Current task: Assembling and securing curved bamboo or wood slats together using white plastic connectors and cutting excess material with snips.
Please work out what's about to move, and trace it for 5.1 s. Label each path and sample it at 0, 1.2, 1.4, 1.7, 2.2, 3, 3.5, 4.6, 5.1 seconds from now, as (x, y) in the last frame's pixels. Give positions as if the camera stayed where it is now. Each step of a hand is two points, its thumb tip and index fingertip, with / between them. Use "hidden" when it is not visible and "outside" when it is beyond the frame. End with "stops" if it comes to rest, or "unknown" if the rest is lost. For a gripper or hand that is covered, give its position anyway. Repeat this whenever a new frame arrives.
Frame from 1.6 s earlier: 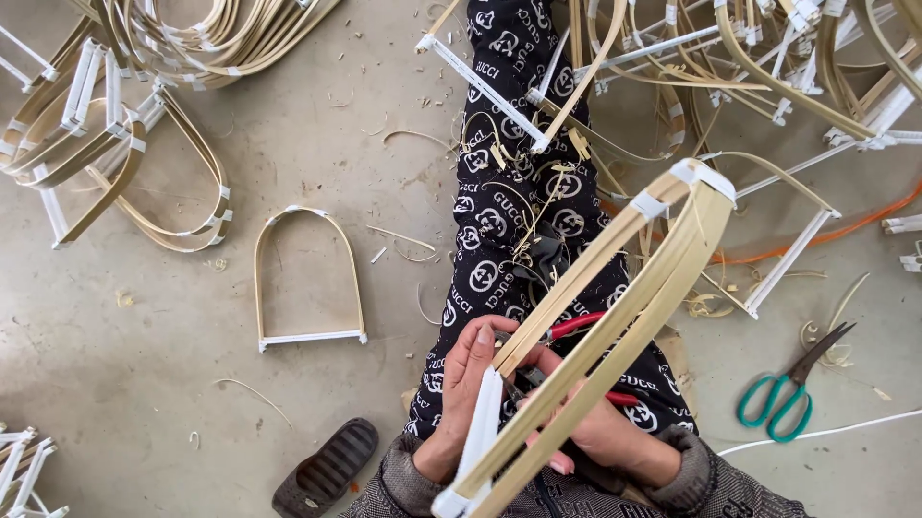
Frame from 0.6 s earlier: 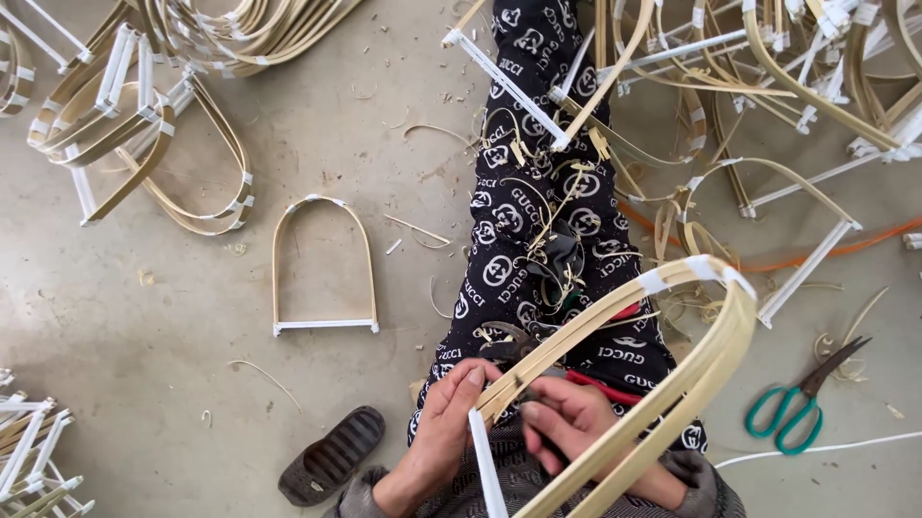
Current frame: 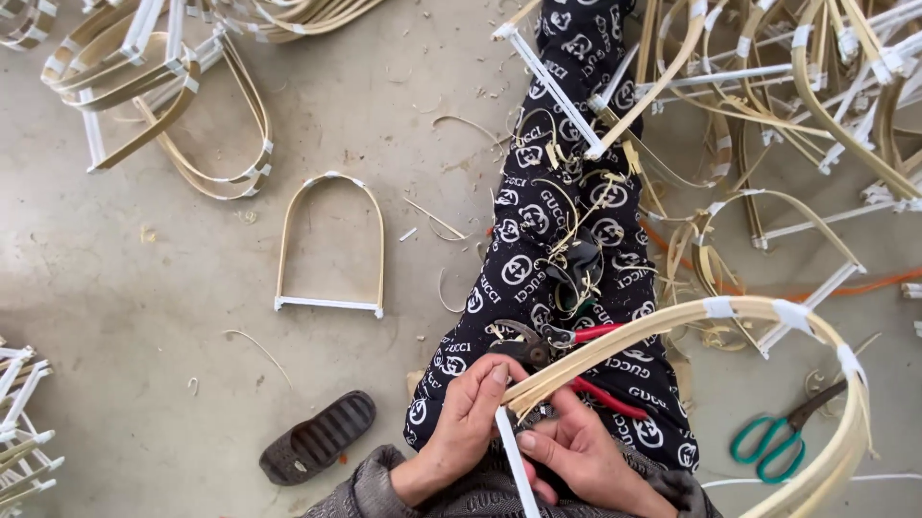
arched bamboo frame with white crossbar: (677, 424) (593, 421) (561, 390) (500, 220) (523, 390) (528, 381) (499, 377) (511, 374) (579, 202)
knife with dark blade and wooden handle: (545, 446) (614, 404) (588, 425) (591, 454) (612, 419) (636, 457) (670, 435) (610, 434) (559, 439)
left hand: (502, 369)/(523, 382) (461, 391)/(482, 402) (455, 374)/(477, 384) (452, 315)/(467, 291) (527, 314)/(518, 283) (484, 358)/(509, 343) (464, 377)/(491, 375) (446, 374)/(470, 359) (396, 282)/(388, 253)
right hand: (529, 437)/(518, 372) (605, 369)/(597, 346) (581, 381)/(574, 337) (552, 396)/(534, 348) (562, 325)/(546, 280) (535, 365)/(517, 325) (557, 336)/(539, 306) (553, 342)/(541, 299) (620, 276)/(614, 255)

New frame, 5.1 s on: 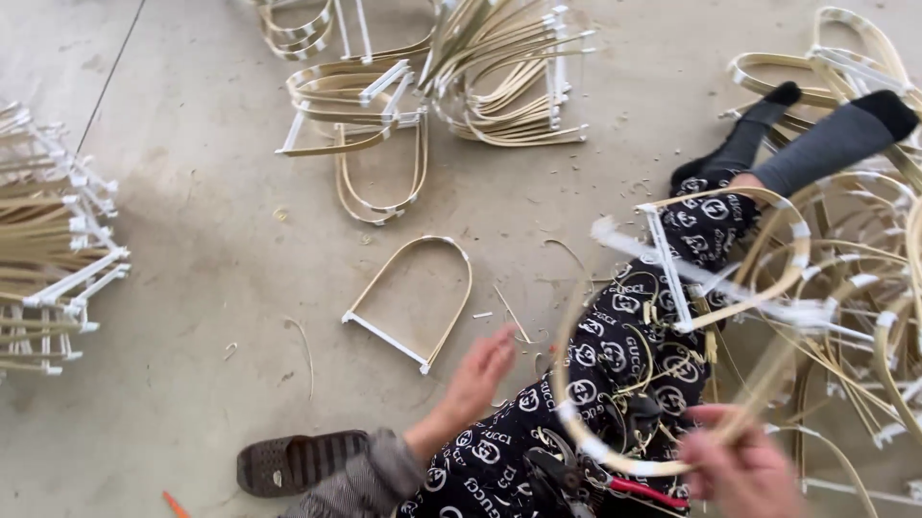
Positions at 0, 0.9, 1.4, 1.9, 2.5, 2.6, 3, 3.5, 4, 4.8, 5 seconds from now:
arched bamboo frame with white crossbar: (412, 302) (505, 318) (553, 381) (567, 322) (435, 404) (443, 418) (513, 474) (531, 496) (526, 417) (539, 497) (553, 510)
red-handled pruning snips: (598, 489) (598, 489) (598, 489) (598, 489) (598, 489) (598, 489) (658, 475) (757, 492) (657, 463) (741, 462) (631, 470)
left hand: (500, 350)/(501, 323) (469, 350)/(482, 341) (508, 418)/(516, 415) (481, 325)/(488, 291) (506, 356)/(522, 352) (515, 361)/(525, 369) (549, 400)/(568, 387) (564, 428)/(585, 420) (492, 325)/(502, 291) (589, 426)/(609, 419) (577, 428)/(598, 419)
right hand: (705, 442)/(701, 421) (603, 382)/(628, 318) (660, 350)/(712, 289) (614, 404)/(613, 374) outside/(599, 440) outside/(597, 437) (661, 513)/(671, 420) (706, 465)/(749, 413) (630, 477)/(630, 400) (710, 463)/(768, 402) (659, 484)/(666, 424)

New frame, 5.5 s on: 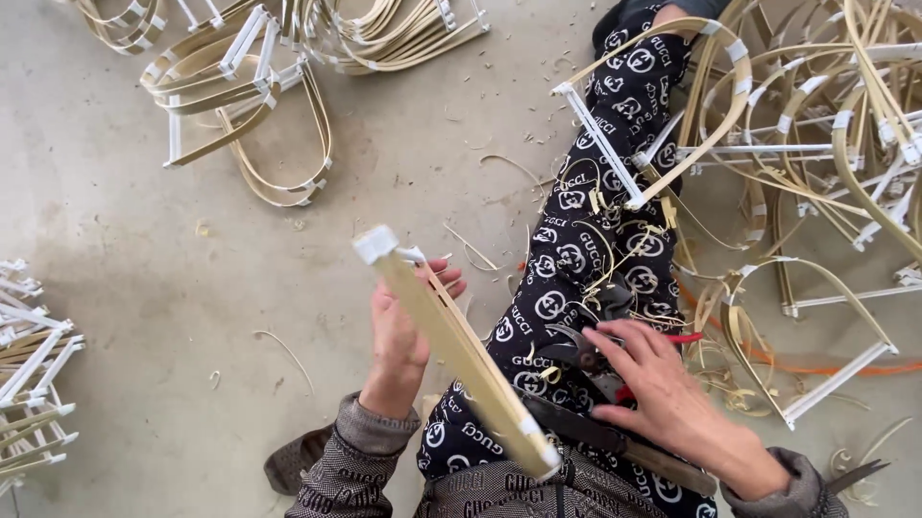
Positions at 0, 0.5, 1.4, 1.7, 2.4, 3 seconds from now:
arched bamboo frame with white crossbar: (458, 353) (503, 217) (554, 366) (554, 344) (561, 418) (681, 446)
knife with dark blade and wooden handle: (619, 442) (624, 445) (650, 416) (625, 481) (608, 437) (581, 463)
left hand: (419, 269)/(419, 259) (418, 290)/(404, 268) (503, 354)/(522, 348) (512, 352)/(529, 340) (481, 385)/(505, 390) (520, 371)/(537, 372)
right hand: (598, 410)/(589, 334) (565, 421)/(551, 399) (589, 347)/(568, 328) (557, 413)/(534, 375) (575, 407)/(565, 382) (549, 434)/(539, 393)

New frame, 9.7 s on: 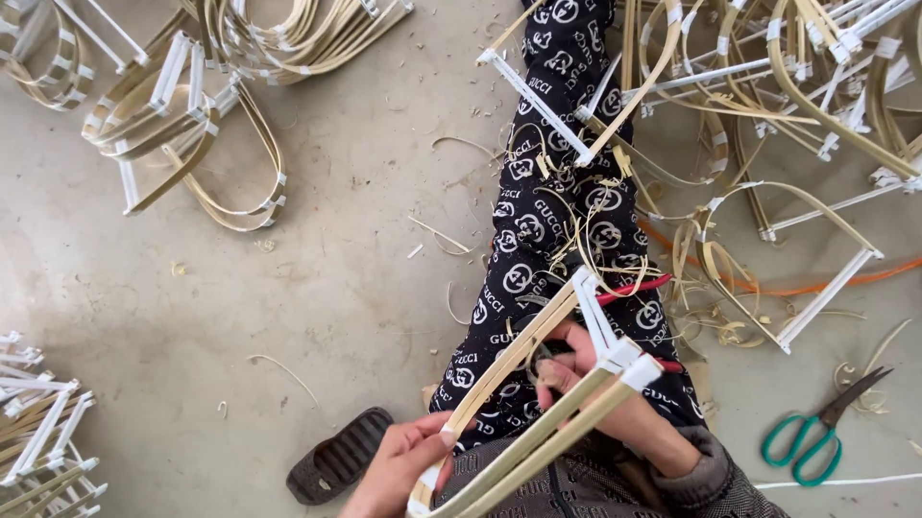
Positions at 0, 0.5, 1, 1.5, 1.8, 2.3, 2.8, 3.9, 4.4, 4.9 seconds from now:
arched bamboo frame with white crossbar: (540, 396) (572, 422) (589, 438) (594, 440) (590, 442) (564, 472) (527, 423) (437, 297) (518, 361) (522, 324)
knife with dark blade and wooden handle: (612, 446) (548, 439) (583, 445) (586, 437) (556, 452) (593, 451) (591, 410) (587, 391) (651, 370) (606, 458)
left hand: (452, 439)/(470, 424) (462, 441)/(481, 427) (447, 487)/(467, 473) (489, 417)/(516, 408) (493, 423)/(521, 415) (459, 474)/(484, 459) (450, 427)/(475, 412) (454, 332)/(452, 307) (455, 381)/(479, 371) (478, 357)/(493, 339)
right hand: (539, 376)/(531, 351) (512, 411)/(502, 384) (568, 375)/(557, 363) (556, 400)/(546, 372) (533, 424)/(523, 402) (563, 406)/(552, 391) (549, 391)/(541, 342) (533, 303)/(495, 300) (598, 287)/(567, 270) (532, 395)/(507, 359)

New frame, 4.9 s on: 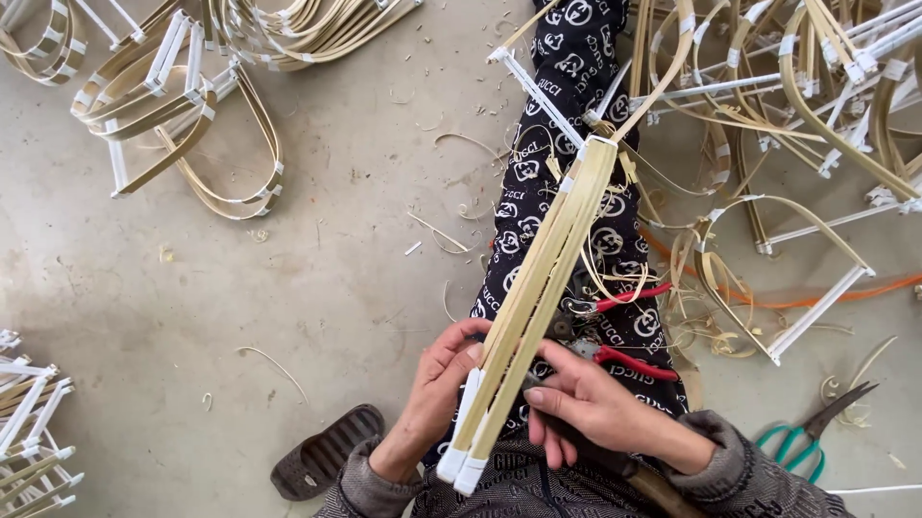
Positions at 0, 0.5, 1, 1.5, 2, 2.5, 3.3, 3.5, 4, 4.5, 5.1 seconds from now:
arched bamboo frame with white crossbar: (526, 317) (600, 357) (554, 399) (680, 409) (674, 399) (603, 427) (621, 433) (592, 436) (580, 437) (590, 438) (575, 449)
knife with dark blade and wooden handle: (605, 453) (584, 464) (617, 429) (559, 456) (561, 458) (617, 418) (578, 456) (607, 441) (614, 423) (593, 446) (582, 448)
left hand: (479, 348)/(495, 331) (485, 350)/(506, 337) (452, 398)/(479, 384) (493, 360)/(517, 354) (484, 380)/(508, 370) (460, 412)/(483, 397) (466, 419)/(486, 440) (444, 429)/(464, 451) (473, 409)/(491, 412) (475, 425)/(493, 428) (471, 446)/(490, 444)
right hand: (534, 389)/(508, 352) (515, 399)/(498, 364) (550, 375)/(533, 346) (520, 417)/(506, 369) (533, 417)/(518, 367) (591, 367)/(579, 347) (552, 421)/(539, 405) (577, 393)/(567, 387) (587, 376)/(575, 351) (554, 400)/(544, 379) (552, 402)/(539, 393)

